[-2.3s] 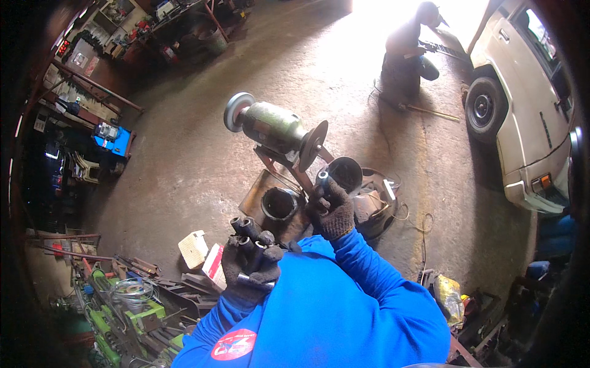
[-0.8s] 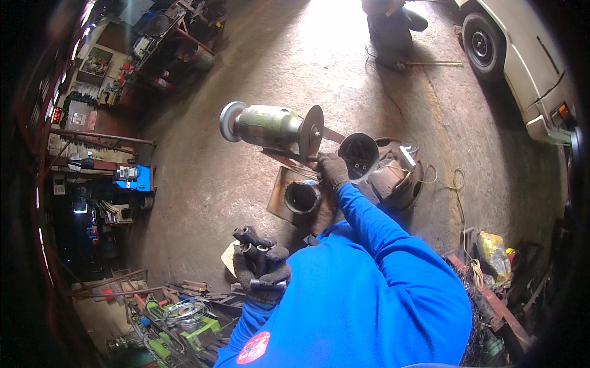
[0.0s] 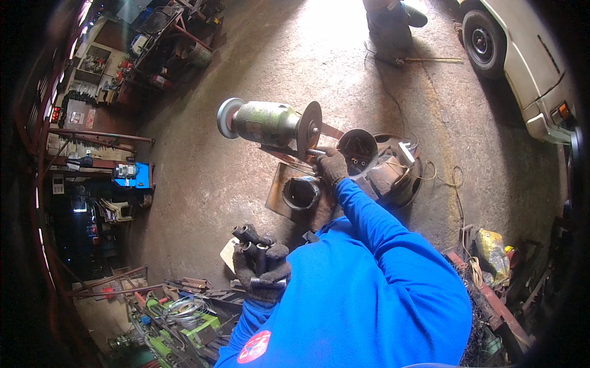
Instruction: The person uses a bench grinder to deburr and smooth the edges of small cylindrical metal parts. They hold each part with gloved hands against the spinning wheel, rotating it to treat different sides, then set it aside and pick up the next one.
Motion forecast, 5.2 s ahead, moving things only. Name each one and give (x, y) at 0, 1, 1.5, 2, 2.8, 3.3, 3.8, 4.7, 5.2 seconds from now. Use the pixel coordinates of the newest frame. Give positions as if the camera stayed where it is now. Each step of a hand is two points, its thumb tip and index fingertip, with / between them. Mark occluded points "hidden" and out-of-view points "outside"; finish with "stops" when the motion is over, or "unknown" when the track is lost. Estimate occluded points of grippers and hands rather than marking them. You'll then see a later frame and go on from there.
short steel tube: (316, 153) (316, 152) (314, 152) (313, 154) (307, 167) (302, 181) (305, 187) (320, 158) (313, 153)
bunch of short steel tubes: (251, 246) (252, 246) (252, 246) (253, 245) (233, 264) (231, 273) (232, 267) (258, 240) (258, 234)
short steel tube: (267, 282) (269, 284) (269, 284) (270, 283) (245, 297) (243, 305) (246, 299) (272, 278) (274, 273)
left hand: (236, 244)/(252, 230) (237, 248)/(250, 232) (238, 249)/(248, 232) (239, 248)/(250, 231) (220, 260)/(229, 251) (218, 270)/(224, 260) (218, 263)/(229, 253) (242, 243)/(251, 224) (241, 236)/(249, 218)
right hand: (318, 157)/(313, 150) (314, 158)/(312, 149) (317, 157)/(312, 149) (318, 154)/(312, 152) (309, 187)/(303, 164) (314, 186)/(302, 181) (312, 196)/(303, 187) (323, 161)/(319, 154) (317, 158)/(312, 152)

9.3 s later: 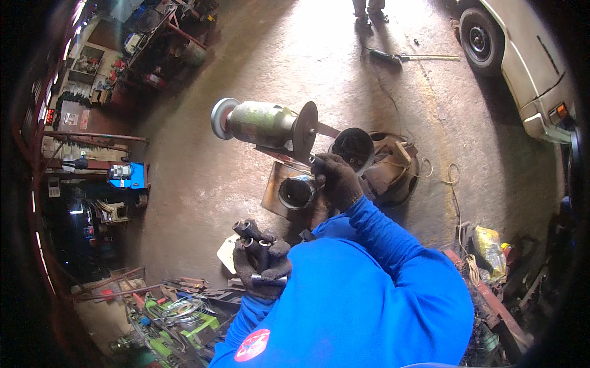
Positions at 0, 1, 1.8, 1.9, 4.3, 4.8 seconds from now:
short steel tube: (316, 161) (317, 177) (312, 182) (312, 182) (311, 157) (309, 155)
left hand: (238, 242)/(249, 224) (231, 247)/(241, 231) stops
right hand: (323, 161)/(315, 157) (320, 186)/(314, 172) (323, 193)/(314, 177) (323, 194)/(314, 177) (314, 158)/(315, 150) (307, 158)/(307, 157)

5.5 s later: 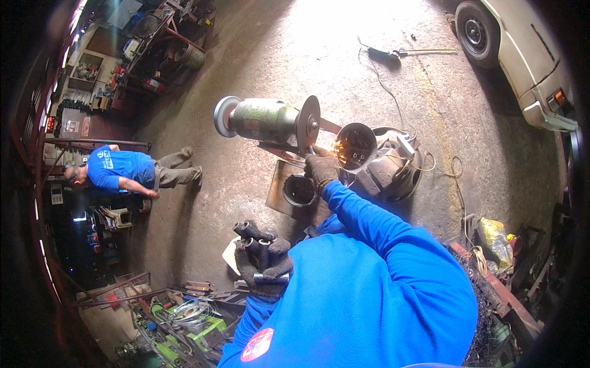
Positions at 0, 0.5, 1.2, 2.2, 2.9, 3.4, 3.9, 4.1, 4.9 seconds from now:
short steel tube: (312, 151) (317, 148) (313, 150) (323, 157) (312, 147) (311, 148) (311, 150) (318, 151) (321, 149)
right hand: (308, 157)/(310, 149) (318, 153)/(319, 153) (307, 155)/(311, 148) (329, 162)/(322, 152) (311, 150)/(310, 149) (308, 155)/(310, 148) (314, 155)/(312, 147) (320, 160)/(318, 146) (325, 152)/(318, 147)

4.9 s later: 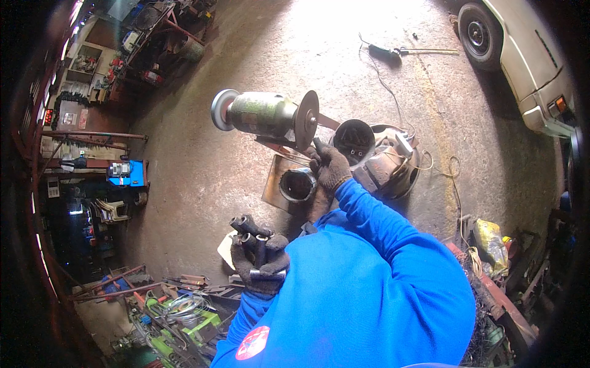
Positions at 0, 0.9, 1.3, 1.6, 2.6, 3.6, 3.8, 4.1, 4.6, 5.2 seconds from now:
short steel tube: (319, 144) (309, 144) (309, 146) (316, 143) (310, 142) (310, 142) (310, 143) (319, 142) (309, 179) (301, 188)
bunch of short steel tubes: (251, 236) (251, 238) (252, 238) (252, 238) (257, 236) (257, 235) (255, 237) (248, 240) (236, 256) (230, 267)
short steel tube: (267, 275) (268, 276) (269, 276) (270, 276) (273, 275) (274, 273) (272, 275) (264, 279) (248, 290) (242, 299)
left hand: (232, 238)/(244, 220) (237, 241)/(245, 221) (237, 241)/(245, 221) (234, 240)/(245, 220) (237, 238)/(248, 219) (239, 239)/(249, 219) (237, 240)/(246, 218) (231, 244)/(239, 223) (225, 254)/(226, 241) (217, 261)/(226, 257)
right hand: (322, 148)/(316, 143) (304, 150)/(306, 144) (309, 150)/(311, 141) (319, 148)/(317, 139) (315, 139)/(310, 142) (317, 138)/(312, 144) (317, 138)/(312, 141) (321, 149)/(318, 138) (317, 182)/(302, 179) (290, 205)/(292, 183)

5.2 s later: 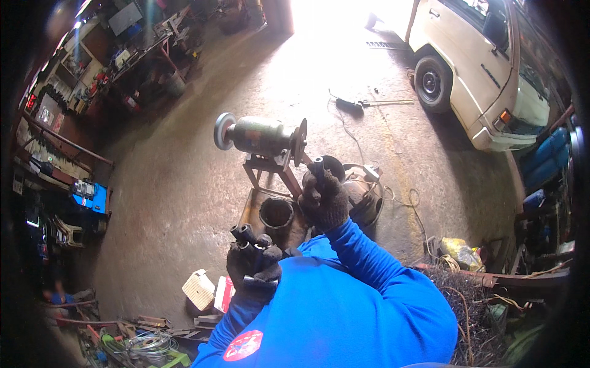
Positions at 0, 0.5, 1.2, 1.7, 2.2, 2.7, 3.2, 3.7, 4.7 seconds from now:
short steel tube: (318, 168) (312, 185) hidden hidden hidden hidden hidden hidden hidden
bunch of short steel tubes: (250, 245) (257, 242) (276, 209) (252, 205) (245, 213) (265, 208) (276, 201) (282, 199) (283, 204)
short steel tube: (261, 282) (267, 281) hidden hidden (279, 217) (331, 182) (336, 181) (333, 168) (331, 175)
left hand: (233, 241)/(249, 230) (239, 240)/(260, 230) (257, 214)/(261, 197) (259, 215)/(265, 202) (243, 217)/(249, 205) (250, 212)/(252, 194) (258, 205)/(269, 184) (265, 204)/(275, 183) (270, 207)/(275, 186)
right hand: (308, 184)/(310, 165) (309, 202)/(304, 192) (317, 175)/(317, 171) (269, 230)/(261, 225) (284, 224)/(275, 213) (326, 184)/(328, 176) (337, 184)/(337, 176) (337, 167)/(335, 158) (330, 176)/(329, 164)

